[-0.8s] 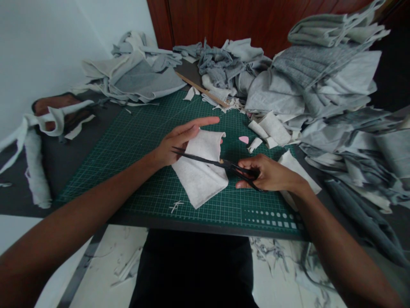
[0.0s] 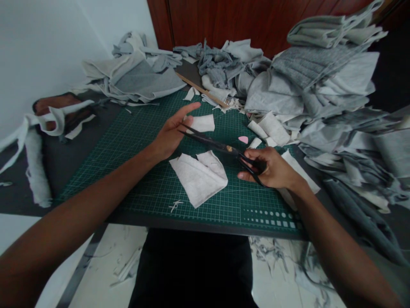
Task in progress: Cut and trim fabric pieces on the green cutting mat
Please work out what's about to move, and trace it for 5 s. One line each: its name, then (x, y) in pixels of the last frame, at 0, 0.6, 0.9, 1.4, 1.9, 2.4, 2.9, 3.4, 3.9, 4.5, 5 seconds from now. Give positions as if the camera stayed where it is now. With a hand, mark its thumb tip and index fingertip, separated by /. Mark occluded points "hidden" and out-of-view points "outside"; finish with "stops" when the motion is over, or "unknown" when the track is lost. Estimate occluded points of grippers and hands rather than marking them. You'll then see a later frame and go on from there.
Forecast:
black tailor's scissors: (229, 150) (249, 121) (246, 121) (245, 122) (239, 127) (237, 129) (235, 131) (234, 131) (228, 139) stops
large white fabric piece: (200, 178) (200, 178) (206, 176) (185, 113) (182, 113) stops
small white fabric rectangle: (202, 123) (187, 148) (194, 168) (176, 122) (204, 152) (205, 158) (205, 159) (207, 160) (213, 163) (201, 150) (202, 155)
left hand: (195, 117)/(201, 107) (191, 149)/(202, 147) (199, 164)/(214, 169) (185, 123)/(193, 107) (194, 143)/(215, 128) (206, 157)/(217, 164) (206, 152)/(212, 151) (206, 158)/(215, 161) (208, 159)/(225, 162) (199, 146)/(208, 146) (214, 149)/(218, 154)
right hand: (236, 179)/(254, 172) (243, 152)/(259, 149) (244, 150)/(256, 145) (243, 150)/(253, 145) (243, 152)/(250, 149) (242, 153)/(248, 151) (241, 156)/(246, 148) (238, 160)/(243, 150) (236, 161)/(239, 152) (230, 163)/(236, 157) (221, 185)/(200, 186)

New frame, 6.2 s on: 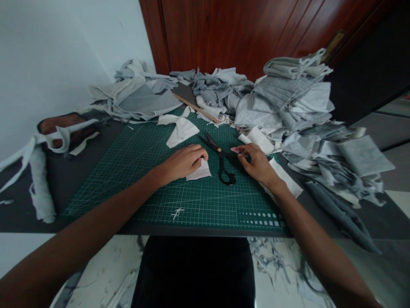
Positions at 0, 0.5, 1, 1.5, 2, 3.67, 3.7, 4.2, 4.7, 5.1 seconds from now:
small white fabric rectangle: (200, 170) (200, 170) (202, 169) (203, 167) (206, 168) (203, 164) (203, 164) (222, 171) (281, 157) (271, 146)
left hand: (200, 159)/(206, 162) (201, 181)/(211, 161) (205, 181)/(215, 160) (206, 181)/(215, 160) (207, 182)/(218, 160) (203, 160)/(210, 150) (204, 161)/(211, 151) (213, 163)/(215, 157) (187, 149)/(194, 159) (180, 141)/(176, 129)
right hand: (239, 155)/(233, 150) (231, 150)/(235, 150) (231, 143)/(235, 140) (225, 170)/(219, 151) (234, 161)/(228, 151) (238, 150)/(232, 143) (239, 149)/(233, 143) (228, 167)/(239, 173) (276, 149)/(283, 157) (260, 142)/(258, 149)

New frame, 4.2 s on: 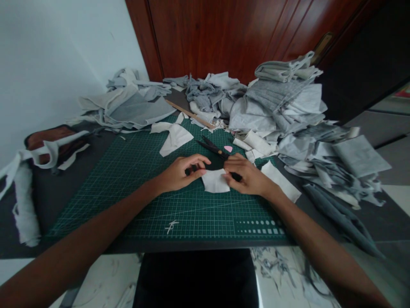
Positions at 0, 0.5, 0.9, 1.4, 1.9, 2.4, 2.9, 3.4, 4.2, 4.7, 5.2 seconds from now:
large white fabric piece: (175, 137) (175, 137) (176, 136) (195, 155) (199, 158) (198, 161) (194, 164) (190, 167) (189, 175) stops
small white fabric rectangle: (216, 181) (277, 161) (266, 152) (270, 162) (270, 162) (270, 162) (270, 162) (270, 162) (270, 162) (270, 162) hidden
left hand: (207, 172)/(209, 165) (181, 158)/(189, 168) (174, 149)/(170, 137) (188, 153)/(191, 161) (183, 157)/(193, 146) (182, 150)/(183, 152) (188, 147)/(184, 152) (173, 151)/(179, 153) (198, 169)/(203, 170) (185, 156)/(181, 144) (186, 158)/(186, 137)
right hand: (223, 176)/(234, 181) (272, 154)/(279, 161) (254, 148)/(253, 154) (232, 165)/(228, 166) (220, 177)/(214, 170) (219, 180)/(213, 171) (217, 189)/(212, 162) (212, 190)/(204, 170) (214, 188)/(207, 179) (218, 184)/(214, 183) (234, 170)/(241, 165)

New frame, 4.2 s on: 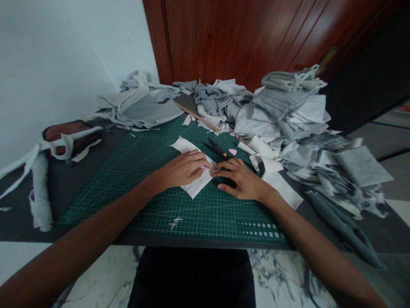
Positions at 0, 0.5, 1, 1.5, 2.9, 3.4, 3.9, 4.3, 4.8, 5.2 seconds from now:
black tailor's scissors: (225, 155) (225, 155) (225, 155) (227, 157) (236, 155) (239, 151) (227, 165) stops
left hand: (204, 169)/(208, 170) (191, 156)/(188, 145) (192, 158)/(193, 138) (194, 155)/(199, 147) (199, 153)/(196, 157) (194, 146)/(190, 152) (198, 149)/(195, 152) (202, 152)/(200, 155) stops
right hand: (218, 188)/(212, 179) (222, 184)/(218, 183) (238, 173)/(245, 168) (237, 170)/(242, 165) (253, 170)/(249, 161) (252, 172)/(248, 156) (249, 180)/(242, 169) (247, 179)/(241, 169) stops

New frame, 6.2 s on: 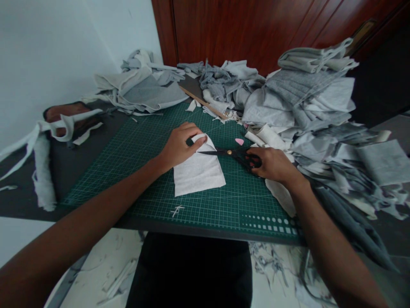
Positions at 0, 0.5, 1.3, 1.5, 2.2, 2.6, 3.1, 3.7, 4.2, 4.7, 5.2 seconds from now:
small tapered white fabric scrap: hidden hidden hidden hidden hidden hidden hidden hidden (198, 130) (202, 139) (203, 140)
left hand: (206, 138)/(202, 142) (206, 138)/(202, 142) (207, 138)/(202, 142) (207, 138)/(202, 142) (207, 139)/(203, 142) (208, 140)/(205, 142) (208, 140)/(206, 142) (208, 139)/(204, 143) (194, 122)/(190, 129) (198, 132)/(196, 130) (199, 134)/(198, 132)
right hand: (253, 166)/(246, 157) (256, 165)/(247, 156) (256, 164)/(247, 159) (256, 164)/(247, 159) (255, 165)/(248, 160) (253, 165)/(246, 161) (253, 164)/(246, 160) (252, 164)/(245, 161) (253, 168)/(250, 165) (255, 172)/(251, 170) (256, 171)/(252, 171)

